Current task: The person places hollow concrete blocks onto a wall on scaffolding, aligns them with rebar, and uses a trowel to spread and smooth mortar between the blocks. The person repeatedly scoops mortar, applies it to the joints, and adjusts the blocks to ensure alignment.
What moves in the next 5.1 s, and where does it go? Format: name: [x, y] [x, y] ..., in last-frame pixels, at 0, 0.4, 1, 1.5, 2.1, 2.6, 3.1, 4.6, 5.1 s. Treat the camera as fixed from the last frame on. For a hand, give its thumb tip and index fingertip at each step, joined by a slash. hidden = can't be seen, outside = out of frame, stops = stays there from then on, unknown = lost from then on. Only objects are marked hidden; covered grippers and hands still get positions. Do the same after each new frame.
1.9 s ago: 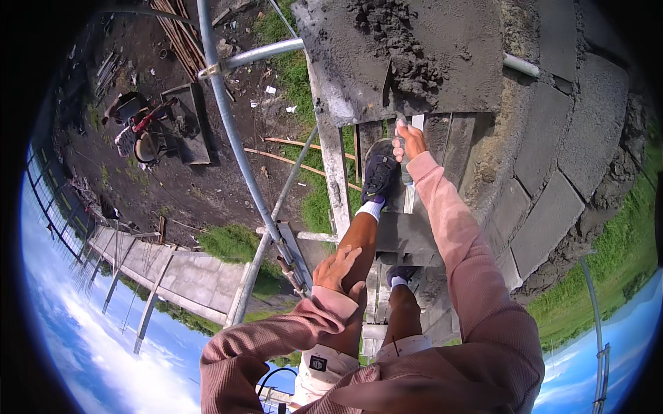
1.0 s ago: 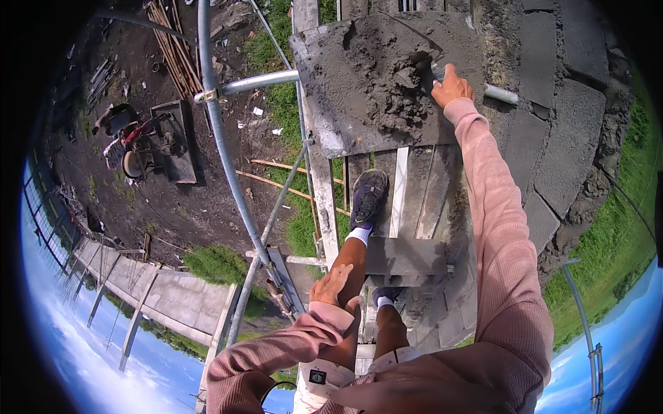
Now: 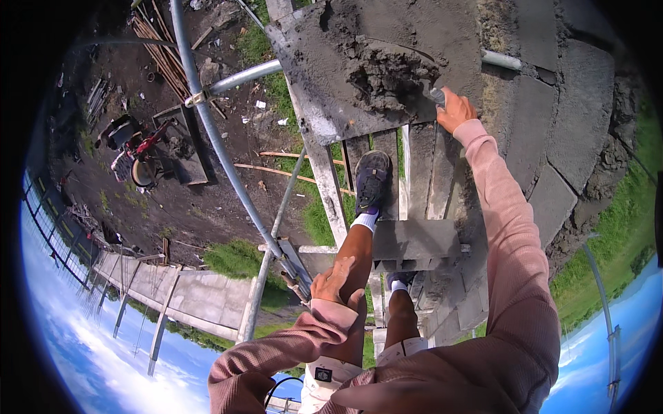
steel trowel with gray handle: [425, 90] [463, 101] [416, 112] [456, 296] [487, 293] [441, 324] [355, 139] [401, 82] [427, 69]
left hand: [360, 294]/[351, 259] [358, 293]/[350, 259] [360, 298]/[355, 266] [357, 269]/[349, 251] [269, 266]/[260, 251] [371, 290]/[375, 282] [424, 293]/[420, 283] [457, 290]/[453, 276] [438, 291]/[439, 279]
right hand: [441, 109]/[444, 97] [464, 134]/[470, 124] [422, 143]/[427, 135] [442, 316]/[445, 307] [475, 300]/[483, 298] [436, 325]/[441, 323] [370, 162]/[375, 153] [405, 92]/[397, 104] [455, 98]/[455, 88]

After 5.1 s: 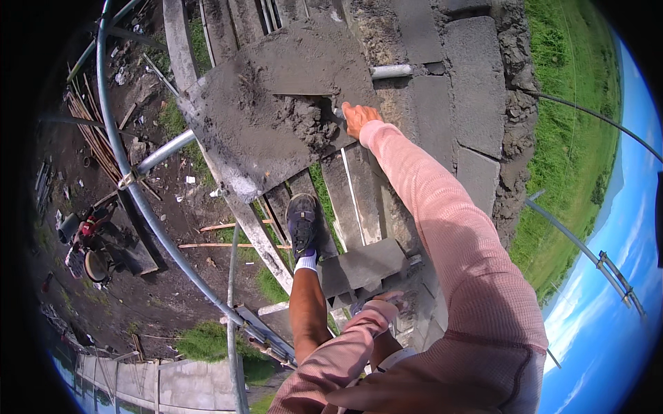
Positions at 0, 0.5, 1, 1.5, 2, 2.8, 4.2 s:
steel trowel with gray handle: [323, 103] [336, 130] [332, 124] [319, 135] [319, 131] [317, 141] [279, 136]
left hand: [401, 306]/[398, 294] [399, 297]/[398, 286] [413, 308]/[408, 296] [410, 310]/[405, 299] [407, 311]/[402, 297] [414, 312]/[408, 298] [414, 308]/[410, 297]
right hand: [355, 121]/[353, 112] [354, 155]/[357, 143] [348, 150]/[350, 143] [340, 173]/[342, 153] [327, 157]/[324, 150] [320, 174]/[320, 166] [287, 140]/[290, 152]

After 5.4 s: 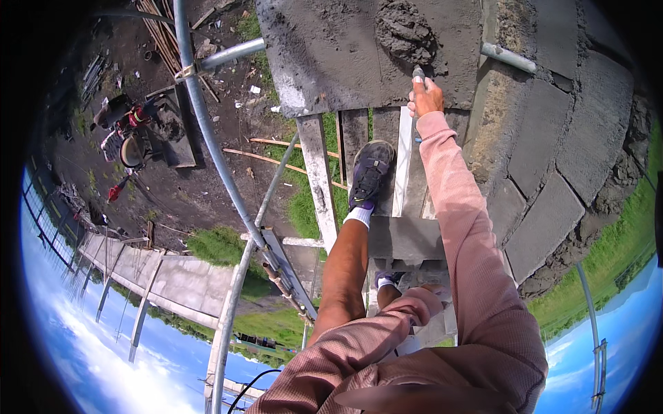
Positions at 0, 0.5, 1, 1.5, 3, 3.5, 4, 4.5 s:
steel trowel with gray handle: [414, 62] [440, 74] [372, 36] [429, 207] [439, 325] [435, 281] [422, 213] [387, 162]
left hand: [444, 305]/[440, 291] [442, 305]/[440, 293] [443, 301]/[443, 290] [410, 292]/[409, 285] [348, 279]/[339, 271] [368, 299]/[359, 296] [386, 273]/[381, 262] [386, 190]/[379, 192]
right hand: [416, 80]/[416, 84] [434, 112]/[443, 92] [391, 46]/[375, 50] [443, 235]/[422, 216] [430, 329]/[436, 327] [416, 308]/[422, 298] [408, 248]/[411, 242] [403, 268]/[399, 260]

